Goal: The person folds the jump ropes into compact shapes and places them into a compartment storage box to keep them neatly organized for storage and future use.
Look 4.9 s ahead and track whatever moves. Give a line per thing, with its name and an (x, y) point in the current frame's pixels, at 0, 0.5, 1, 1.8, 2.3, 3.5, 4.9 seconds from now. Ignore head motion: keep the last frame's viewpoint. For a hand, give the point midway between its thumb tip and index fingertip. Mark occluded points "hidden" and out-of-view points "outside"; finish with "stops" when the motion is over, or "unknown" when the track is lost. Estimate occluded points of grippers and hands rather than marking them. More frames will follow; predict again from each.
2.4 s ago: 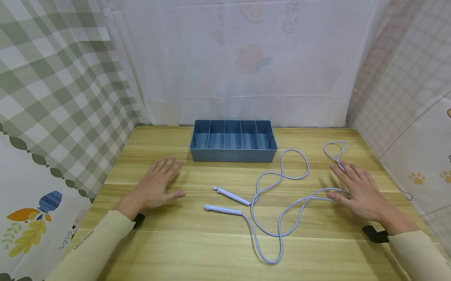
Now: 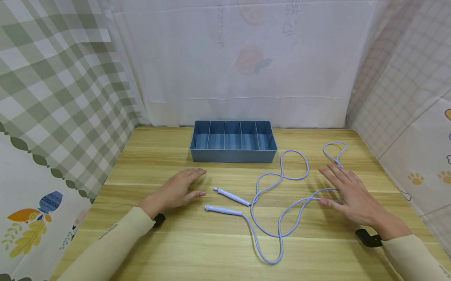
light purple jump rope: (282, 205) (282, 205) (282, 205) (282, 205) (282, 205) (282, 206) (271, 188)
left hand: (209, 183) (214, 186) (220, 188) (228, 188) (230, 192) (230, 196) (229, 189)
right hand: (327, 186) (324, 188) (321, 189) (316, 192) (312, 194) (302, 197) (281, 203)

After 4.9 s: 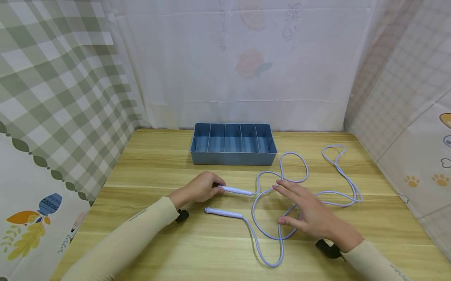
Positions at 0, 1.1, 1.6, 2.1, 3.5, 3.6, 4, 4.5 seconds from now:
light purple jump rope: (271, 190) (260, 188) (259, 186) (260, 186) (261, 192) stops
right hand: (281, 205) (262, 206) (253, 207) (245, 208) (231, 212) (230, 213) (230, 215) (232, 219)

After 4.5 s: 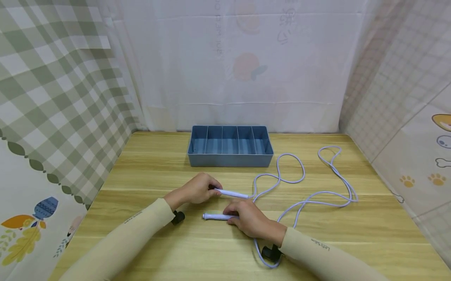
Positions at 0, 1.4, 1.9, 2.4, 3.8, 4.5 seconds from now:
light purple jump rope: (258, 195) (269, 190) (269, 189) (271, 189) (245, 189) (244, 187)
right hand: (229, 220) (238, 203) (239, 201) (240, 199) (244, 191) (253, 195)

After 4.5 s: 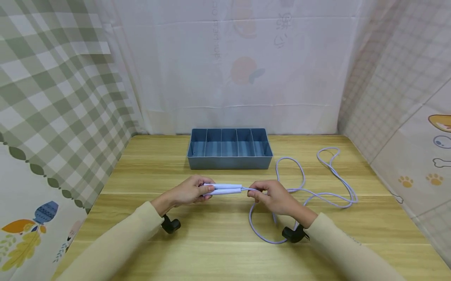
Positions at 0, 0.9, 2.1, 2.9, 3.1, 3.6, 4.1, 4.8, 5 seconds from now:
light purple jump rope: (243, 189) (250, 178) (245, 185) (241, 185) (240, 190) (243, 196) (244, 198) stops
left hand: (220, 191) (212, 182) (222, 175) (235, 188) (237, 192) (243, 200) (245, 203) stops
right hand: (253, 197) (273, 190) (259, 197) (250, 195) (249, 194) (247, 192) stops

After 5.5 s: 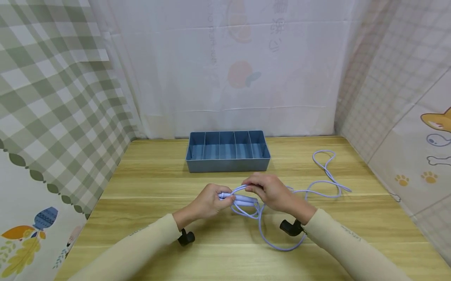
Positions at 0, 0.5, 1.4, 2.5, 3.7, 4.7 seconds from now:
light purple jump rope: (244, 201) (245, 193) (233, 176) (248, 212) (240, 180) (237, 193)
left hand: (238, 203) (237, 191) (229, 179) (243, 209) (234, 184) (233, 193)
right hand: (248, 189) (255, 188) (242, 208) (254, 191) (246, 208) (252, 205)

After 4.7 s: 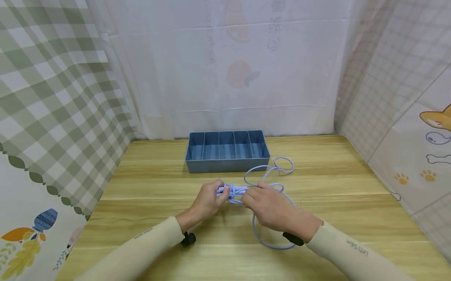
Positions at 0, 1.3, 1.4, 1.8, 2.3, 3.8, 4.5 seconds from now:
light purple jump rope: (237, 193) (241, 188) (239, 186) (234, 176) (232, 182) (245, 209) (219, 167)
left hand: (233, 193) (234, 190) (234, 187) (230, 179) (229, 184) (240, 208) (214, 172)
right hand: (251, 205) (260, 196) (259, 199) (252, 209) (250, 215) (260, 194) (261, 207)

